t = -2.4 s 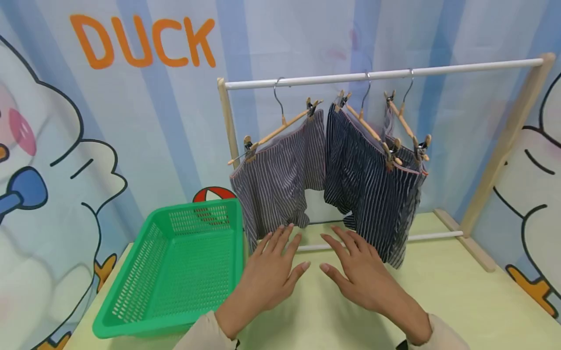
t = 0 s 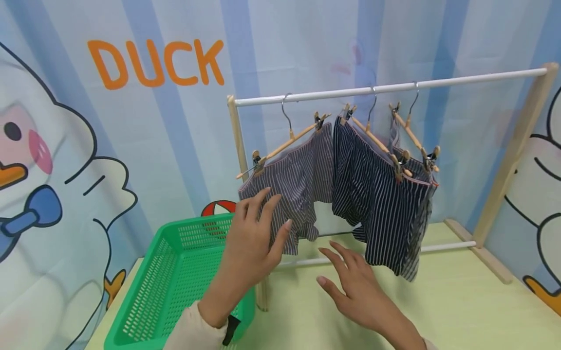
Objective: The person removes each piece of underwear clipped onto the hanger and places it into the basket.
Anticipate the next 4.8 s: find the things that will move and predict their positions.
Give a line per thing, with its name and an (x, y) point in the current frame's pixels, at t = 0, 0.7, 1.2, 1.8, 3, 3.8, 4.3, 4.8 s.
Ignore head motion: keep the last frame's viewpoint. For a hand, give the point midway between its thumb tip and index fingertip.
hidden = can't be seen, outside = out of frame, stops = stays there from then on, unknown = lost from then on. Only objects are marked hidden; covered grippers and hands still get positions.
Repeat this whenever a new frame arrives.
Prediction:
gray striped boxer shorts: (289, 191) (289, 191) (289, 191) (292, 196) (293, 201) (296, 195) (295, 196) (293, 205)
left hand: (283, 206) (266, 181) (264, 166) (270, 159) (278, 167) (279, 163) (277, 164) (274, 177)
right hand: (316, 255) (316, 259) (315, 262) (314, 262) (314, 262) (318, 256) (319, 254) (325, 249)

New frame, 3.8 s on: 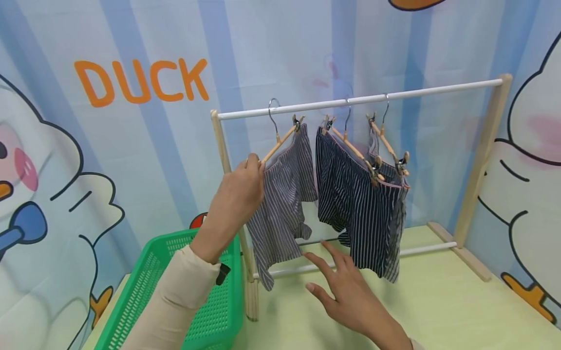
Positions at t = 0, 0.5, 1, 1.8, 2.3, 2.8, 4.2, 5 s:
wooden clip hanger: (279, 143) (278, 142) (277, 152) (279, 180) (285, 206) (293, 225) (303, 261) (305, 266)
gray striped boxer shorts: (280, 202) (278, 202) (277, 211) (280, 240) (283, 264) (289, 280) (297, 303) (300, 304)
left hand: (262, 171) (259, 172) (257, 185) (255, 213) (257, 234) (261, 251) (259, 279) (257, 280)
right hand: (303, 261) (304, 259) (310, 253) (322, 242) (329, 237) (336, 234) (349, 229) (353, 237)

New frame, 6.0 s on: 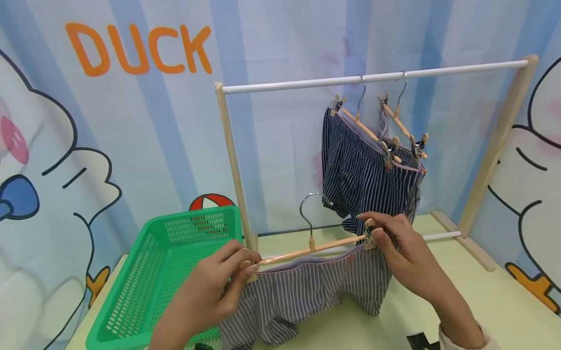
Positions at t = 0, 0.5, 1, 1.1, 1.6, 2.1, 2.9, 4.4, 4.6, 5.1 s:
gray striped boxer shorts: (307, 290) (306, 290) (307, 290) (307, 289) (305, 290) (305, 290) (308, 292) (277, 321) stops
left hand: (260, 259) (259, 260) (259, 259) (259, 258) (257, 259) (256, 258) (256, 260) (261, 244) (261, 241) (266, 245)
right hand: (359, 218) (361, 224) (361, 224) (361, 222) (359, 223) (362, 223) (367, 223) (369, 221) (367, 222) (354, 234)

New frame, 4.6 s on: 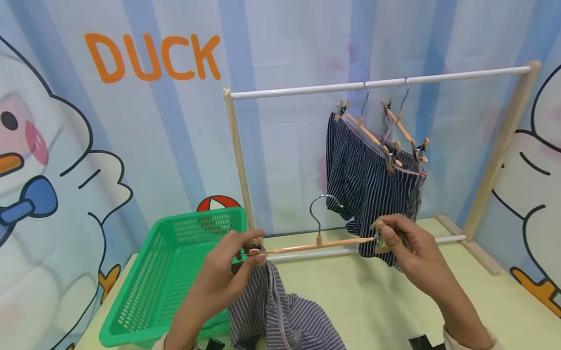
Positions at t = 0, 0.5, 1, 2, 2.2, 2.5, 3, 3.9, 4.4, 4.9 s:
wooden clip hanger: (319, 245) (324, 247) (334, 245) (333, 250) (332, 249) (335, 250) (338, 249) (345, 249) stops
gray striped boxer shorts: (280, 316) (282, 317) (289, 318) stops
left hand: (266, 240) (271, 245) (281, 246) (283, 249) (282, 250) (284, 249) (288, 247) (294, 245) stops
right hand: (370, 224) (357, 235) (331, 239) (324, 248) (324, 248) (325, 248) (328, 247) (334, 247) stops

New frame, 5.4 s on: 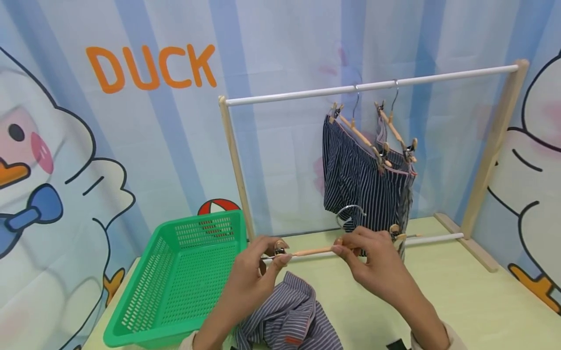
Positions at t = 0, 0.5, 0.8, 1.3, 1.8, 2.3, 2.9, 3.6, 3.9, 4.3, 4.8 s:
wooden clip hanger: (338, 247) (331, 244) (323, 237) (305, 225) (293, 216) (276, 191) (269, 171) (266, 154) (265, 145) (260, 135) (259, 131)
left hand: (288, 248) (281, 242) (273, 238) (258, 229) (248, 223) (238, 202) (232, 184) (232, 168) (232, 161) (229, 149) (231, 143)
right hand: (329, 245) (323, 240) (326, 234) (338, 229) (337, 229) (334, 233) (326, 242) (314, 260) stops

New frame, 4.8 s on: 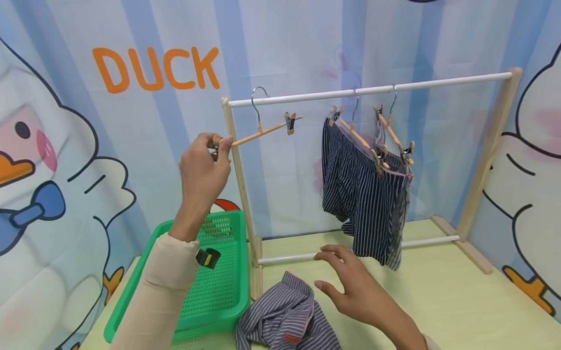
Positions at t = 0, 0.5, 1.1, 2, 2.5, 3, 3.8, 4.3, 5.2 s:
gray striped boxer shorts: (286, 315) (286, 315) (286, 315) (286, 315) (286, 315) (286, 315) (286, 315) (286, 315) (297, 320)
left hand: (233, 143) (239, 147) (240, 149) (236, 161) (238, 172) (248, 186) (271, 214) (284, 236) (300, 281)
right hand: (312, 264) (312, 264) (312, 265) (314, 263) (311, 262) (315, 256) (318, 250) (316, 251) (321, 243)

